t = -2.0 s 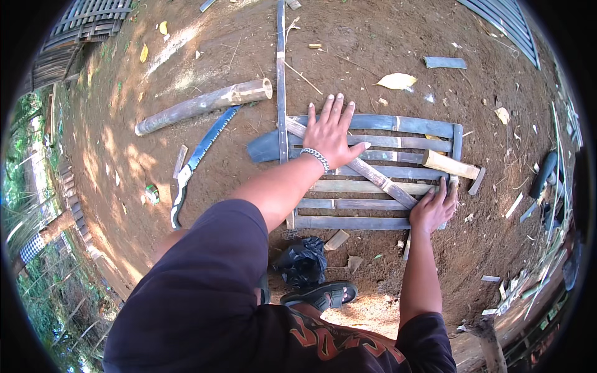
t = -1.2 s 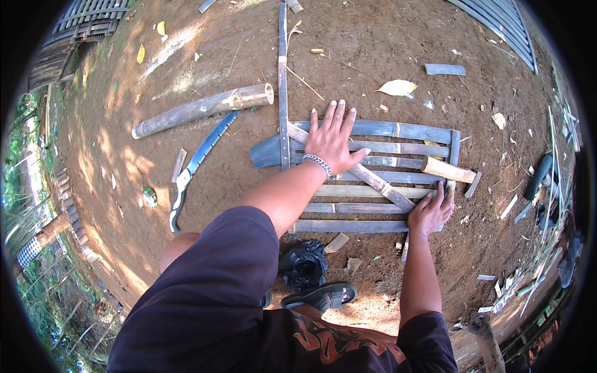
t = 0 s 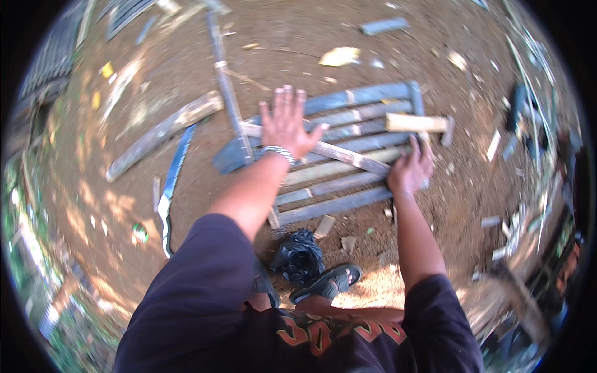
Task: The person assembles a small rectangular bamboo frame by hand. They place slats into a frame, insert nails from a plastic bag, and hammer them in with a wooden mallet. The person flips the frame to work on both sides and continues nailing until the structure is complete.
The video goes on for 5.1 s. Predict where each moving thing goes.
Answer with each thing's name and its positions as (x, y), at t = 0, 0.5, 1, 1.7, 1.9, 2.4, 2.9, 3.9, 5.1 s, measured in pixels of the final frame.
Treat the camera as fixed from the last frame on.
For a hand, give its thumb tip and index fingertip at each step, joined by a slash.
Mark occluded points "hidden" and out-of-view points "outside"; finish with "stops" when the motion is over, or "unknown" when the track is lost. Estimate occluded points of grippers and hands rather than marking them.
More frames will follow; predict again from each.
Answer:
hatchet with wooden handle: (423, 124) (423, 124) (423, 124) (423, 124) (423, 124) (423, 124) (423, 124) (423, 124) (449, 147)
small metal nail: hidden hidden hidden hidden hidden hidden (372, 173) (392, 155) (394, 162)
left hand: (322, 125)/(298, 89) (307, 118)/(287, 84) (352, 161)/(355, 135) (292, 250)/(297, 245) (289, 250)/(298, 247) (280, 253)/(283, 251) (370, 171)/(374, 173) (392, 157)/(392, 154) (394, 164)/(392, 160)
right hand: (403, 152)/(412, 137) (394, 148)/(403, 132) (397, 146)/(407, 130) (404, 147)/(414, 132) (404, 146)/(414, 131) (400, 147)/(410, 132) (398, 143)/(407, 126) (405, 152)/(419, 135) (446, 129)/(445, 123)

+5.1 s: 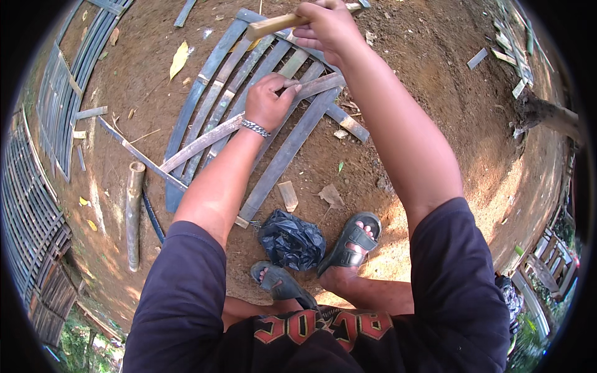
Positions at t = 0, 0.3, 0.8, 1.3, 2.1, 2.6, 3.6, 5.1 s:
hatchet with wooden handle: (306, 18) (368, 70) (381, 87) (380, 92) (380, 92) (380, 92) (378, 100) (331, 110)
short flat bamboo strip: (343, 118) (343, 118) (343, 118) (333, 112) (335, 114) stops
right hand: (297, 9)/(304, 7) (365, 87)/(379, 61) (376, 128)/(391, 102) (335, 106)/(340, 89) (335, 124)/(340, 108) (336, 129)/(345, 114) (371, 130)/(377, 116) (359, 158)/(361, 129)

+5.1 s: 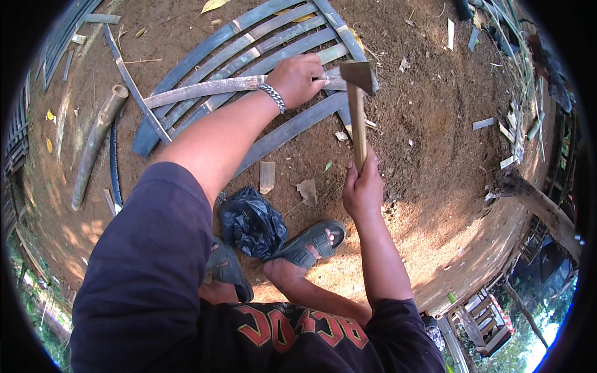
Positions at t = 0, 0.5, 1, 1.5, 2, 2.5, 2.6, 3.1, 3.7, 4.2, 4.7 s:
hatchet with wooden handle: (357, 112) (359, 111) (394, 86) (416, 127) (416, 127) (416, 127) (416, 127) (416, 119) (400, 129) (336, 113) (359, 119)
left hand: (323, 81)/(317, 79) (323, 81)/(317, 78) (323, 82)/(317, 76) (307, 68)/(314, 66) (308, 69)/(315, 61) (305, 72)/(303, 40) stops
right hand: (352, 166)/(364, 141) (351, 165)/(365, 142) (368, 130)/(386, 114) (376, 126)/(393, 110) (328, 90)/(333, 88) (330, 95)/(332, 87) (342, 105)/(346, 94) (400, 155)/(419, 134) (344, 161)/(364, 141) (334, 157)/(351, 137) (338, 157)/(358, 139)

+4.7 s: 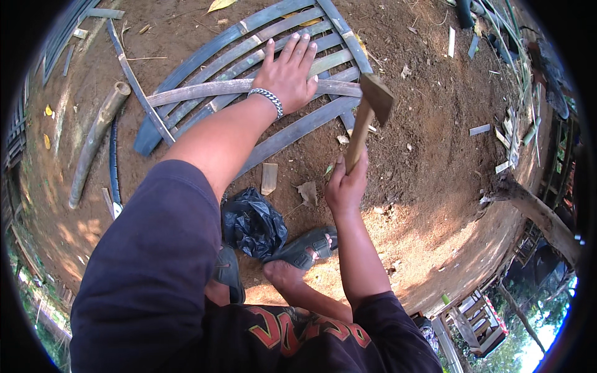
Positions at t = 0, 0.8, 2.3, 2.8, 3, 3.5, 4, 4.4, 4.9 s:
hatchet with wooden handle: (364, 123) (367, 151) (394, 141) (352, 103) (344, 118) (379, 178) (362, 217) stops
left hand: (310, 74)/(310, 41) (311, 74)/(313, 41) (312, 75)/(314, 42) (308, 71)/(309, 39) (308, 70)/(310, 39) (305, 67)/(313, 38) (191, 122)/(197, 90) (196, 172)/(198, 156) (194, 166)/(198, 152)
right hand: (339, 159)/(359, 141) (337, 158)/(348, 145) (349, 155)/(365, 146) (346, 150)/(359, 138) (347, 158)/(360, 148) (372, 197)/(391, 186) (318, 166)/(331, 149) (259, 233)/(252, 228) (262, 215)/(260, 210)

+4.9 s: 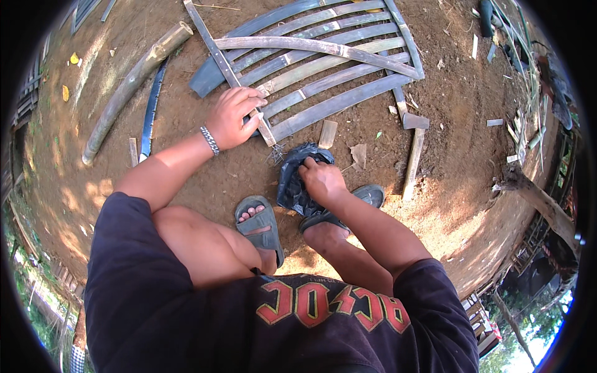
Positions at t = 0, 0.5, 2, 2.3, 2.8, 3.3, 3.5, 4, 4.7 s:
left hand: (254, 115)/(261, 102) (275, 125)/(282, 109) (348, 107)/(361, 86) (349, 106)/(359, 90) (352, 107)/(363, 88) (352, 107)/(363, 88) (352, 107)/(364, 88) (345, 111)/(359, 90) (352, 107)/(362, 87)
right hand: (308, 178)/(305, 174) (325, 155)/(332, 150) (388, 99)/(397, 88) (385, 100)/(396, 88) (392, 101)/(400, 88) (391, 100)/(401, 89) (397, 99)/(389, 107) (389, 94)/(387, 118) (387, 109)/(386, 126)

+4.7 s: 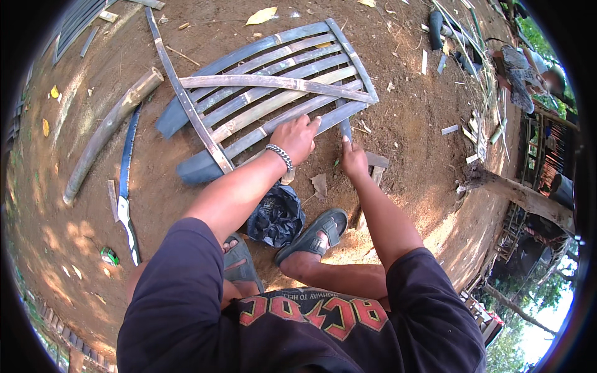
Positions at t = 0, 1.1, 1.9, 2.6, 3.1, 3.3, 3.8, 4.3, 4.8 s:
short flat bamboo strip: (345, 131) (258, 127) (251, 122) (244, 117) stops
left hand: (309, 141)/(317, 121) (328, 135)/(322, 114) (279, 136)/(278, 121) (208, 94)/(208, 84) (225, 106)/(209, 72) (226, 111)/(208, 73) (231, 110)/(209, 76) (230, 111)/(206, 78) (232, 112)/(207, 80)
right hand: (343, 138)/(344, 153) (243, 141)/(252, 121) (305, 209)/(304, 191) (278, 212)/(275, 211) (279, 211)/(275, 209) (279, 212)/(275, 208) (291, 201)/(288, 198) (273, 69)/(271, 63) (244, 66)/(239, 58)

